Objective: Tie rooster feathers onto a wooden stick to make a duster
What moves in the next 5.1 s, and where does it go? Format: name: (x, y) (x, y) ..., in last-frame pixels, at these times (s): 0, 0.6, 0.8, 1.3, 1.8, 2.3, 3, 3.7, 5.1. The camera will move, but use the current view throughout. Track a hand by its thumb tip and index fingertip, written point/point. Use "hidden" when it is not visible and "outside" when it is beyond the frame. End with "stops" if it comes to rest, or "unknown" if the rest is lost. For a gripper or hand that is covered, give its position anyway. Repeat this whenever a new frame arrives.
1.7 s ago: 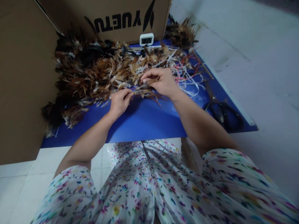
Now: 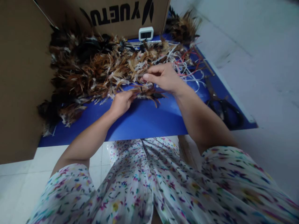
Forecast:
small bunch of brown and black rooster feathers: (142, 91) (139, 91) (139, 91) (139, 92) (139, 91) (138, 91) (127, 72) (138, 77) (132, 72)
left hand: (134, 97)/(135, 98) (134, 96)/(134, 95) (133, 96)/(134, 95) (134, 96)/(134, 97) (134, 96)/(135, 97) (134, 96)/(134, 97) (129, 83)/(126, 88) (135, 90)/(133, 92) (136, 93)/(135, 96)
right hand: (140, 79)/(146, 83) (139, 93)/(143, 93) (140, 94)/(143, 93) (140, 94)/(144, 92) (139, 92)/(144, 93) (139, 93)/(142, 95) (131, 81)/(139, 86) (128, 87)/(138, 91) (128, 90)/(135, 90)

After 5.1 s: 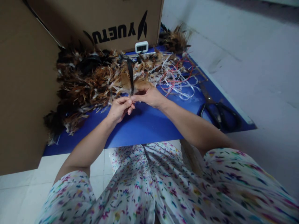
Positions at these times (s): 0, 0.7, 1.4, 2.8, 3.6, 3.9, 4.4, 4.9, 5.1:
small bunch of brown and black rooster feathers: (130, 83) (133, 81) (132, 80) (119, 80) (120, 80) (120, 79) (120, 79) stops
left hand: (134, 101)/(133, 104) (133, 97)/(132, 101) (134, 98)/(133, 101) (124, 90)/(123, 94) (126, 91)/(124, 95) (127, 91)/(125, 95) (127, 91)/(125, 95) (127, 93)/(126, 97) (125, 92)/(124, 96)
right hand: (127, 99)/(134, 98) (125, 94)/(133, 96) (126, 94)/(135, 97) (141, 92)/(141, 93) (144, 75)/(146, 74) (142, 77)/(144, 76) (144, 72)/(146, 73) (132, 98)/(129, 100) (137, 100)/(135, 102)

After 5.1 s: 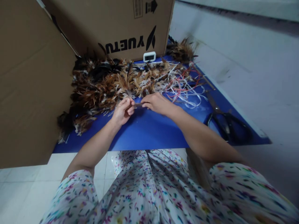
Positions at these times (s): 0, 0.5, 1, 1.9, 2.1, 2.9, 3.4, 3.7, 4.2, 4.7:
small bunch of brown and black rooster feathers: (126, 85) (127, 86) (131, 87) (133, 88) stops
left hand: (132, 98)/(131, 102) (133, 99)/(132, 102) (136, 101)/(135, 103) (137, 102)/(136, 105) (138, 103)/(136, 106) (136, 101)/(136, 104) (138, 102)/(137, 107) (138, 104)/(137, 107) (140, 105)/(138, 108) (137, 104)/(135, 107)
right hand: (143, 106)/(141, 108) (147, 87)/(148, 88) (137, 97)/(141, 96) (138, 99)/(138, 99) (139, 99)/(138, 99) (139, 98)/(140, 98) (138, 98)/(139, 98) (138, 99)/(139, 99) (138, 101)/(139, 102) (135, 104)/(137, 102)

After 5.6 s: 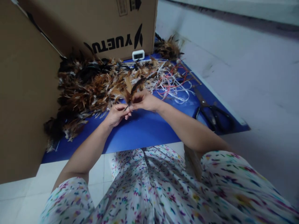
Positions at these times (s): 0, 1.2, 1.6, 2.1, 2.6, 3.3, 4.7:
small bunch of brown and black rooster feathers: (130, 93) (125, 89) (122, 88) (126, 88) (127, 90) (129, 89) (131, 88)
tangle of red and white strings: (172, 83) (172, 83) (172, 83) (172, 83) (172, 83) (172, 83) (178, 77)
left hand: (132, 110)/(130, 113) (128, 101)/(128, 105) (126, 100)/(127, 104) (128, 98)/(129, 102) (128, 100)/(130, 103) (130, 100)/(130, 104) (131, 102)/(131, 105)
right hand: (128, 110)/(132, 106) (161, 95)/(162, 96) (168, 85)/(165, 86) (152, 98)/(154, 100) (153, 96)/(153, 97) (155, 100)/(154, 97) (197, 84)/(196, 86)

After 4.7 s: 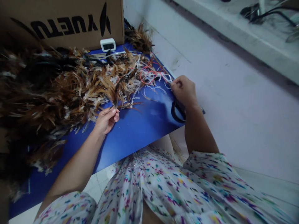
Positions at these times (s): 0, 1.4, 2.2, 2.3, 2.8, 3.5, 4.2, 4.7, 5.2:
tangle of red and white strings: (154, 75) (150, 76) (148, 81) (148, 81) (149, 77) (148, 76) (149, 75) (150, 78) (150, 79)
right hand: (172, 83)/(171, 84) (145, 91)/(145, 93) (173, 91)/(175, 91) (172, 92)/(173, 92) (158, 87)/(155, 87) (154, 69)/(152, 71) (161, 58)/(161, 58) (159, 68)/(160, 65) (164, 74)/(162, 73)

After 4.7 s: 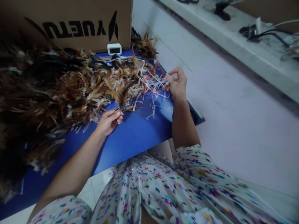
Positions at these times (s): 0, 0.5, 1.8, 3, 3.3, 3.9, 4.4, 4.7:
small bunch of brown and black rooster feathers: (121, 96) (120, 96) (120, 96) (123, 98) (122, 98) (110, 94) (115, 95) (118, 97)
white plastic tying string: hidden hidden (153, 110) (153, 116) (157, 112) (147, 110) (151, 108) (153, 108)
left hand: (123, 114)/(122, 114) (123, 114)/(123, 114) (123, 115)/(123, 115) (124, 115)/(123, 115) (124, 115)/(122, 115) (117, 109)/(117, 111) (119, 112)/(119, 113) (121, 114)/(120, 114)
right hand: (163, 75)/(164, 72) (167, 80)/(165, 79) (194, 55)/(196, 54) (154, 113)/(155, 115) (165, 96)/(166, 97) (116, 112)/(118, 109) (122, 110)/(121, 111) (122, 112)/(121, 114)

